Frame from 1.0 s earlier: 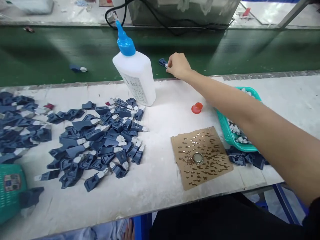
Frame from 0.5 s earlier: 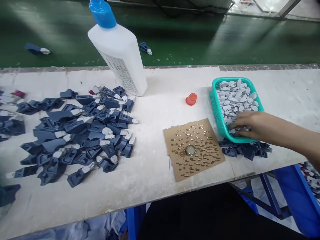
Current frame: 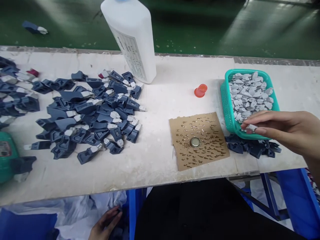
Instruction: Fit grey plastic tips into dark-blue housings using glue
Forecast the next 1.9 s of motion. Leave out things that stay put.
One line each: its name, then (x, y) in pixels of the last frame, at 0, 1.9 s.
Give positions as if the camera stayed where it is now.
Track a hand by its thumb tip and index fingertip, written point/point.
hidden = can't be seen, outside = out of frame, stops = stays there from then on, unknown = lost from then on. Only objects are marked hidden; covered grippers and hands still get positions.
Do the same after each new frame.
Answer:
grey plastic tip: (251, 127) (208, 144)
right hand: (251, 131)/(245, 126) (215, 147)/(210, 144)

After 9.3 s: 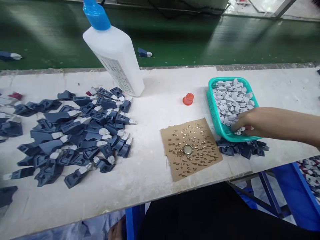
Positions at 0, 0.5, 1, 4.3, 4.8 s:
grey plastic tip: hidden (238, 131) (217, 147) hidden hidden
dark-blue housing: hidden hidden hidden (160, 196) (160, 182)
right hand: (247, 129)/(237, 134) (243, 132)/(237, 132) (218, 147)/(213, 142) unknown

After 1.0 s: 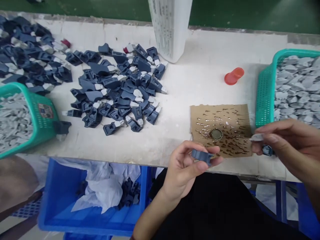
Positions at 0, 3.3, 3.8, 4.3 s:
dark-blue housing: hidden (185, 164) (191, 151) (194, 147)
left hand: (211, 167)/(204, 154) (198, 173)/(176, 159) (184, 153)/(191, 139) (195, 154)/(198, 140)

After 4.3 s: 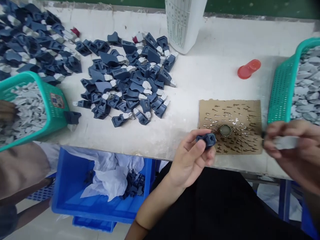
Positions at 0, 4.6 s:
left hand: (209, 147)/(209, 134) (137, 189)/(140, 180)
right hand: (288, 141)/(278, 138) outside/(317, 119)

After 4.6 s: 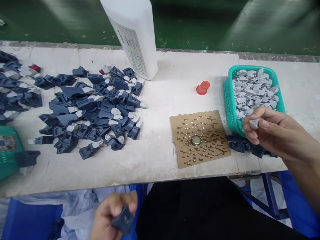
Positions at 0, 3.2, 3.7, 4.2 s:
dark-blue housing: (123, 220) (158, 11) (158, 11) hidden
grey plastic tip: (254, 123) (166, 9) (166, 9) hidden
right hand: (254, 123)/(251, 124) (217, 22)/(214, 36) (254, 119)/(245, 118) (248, 124)/(242, 123)

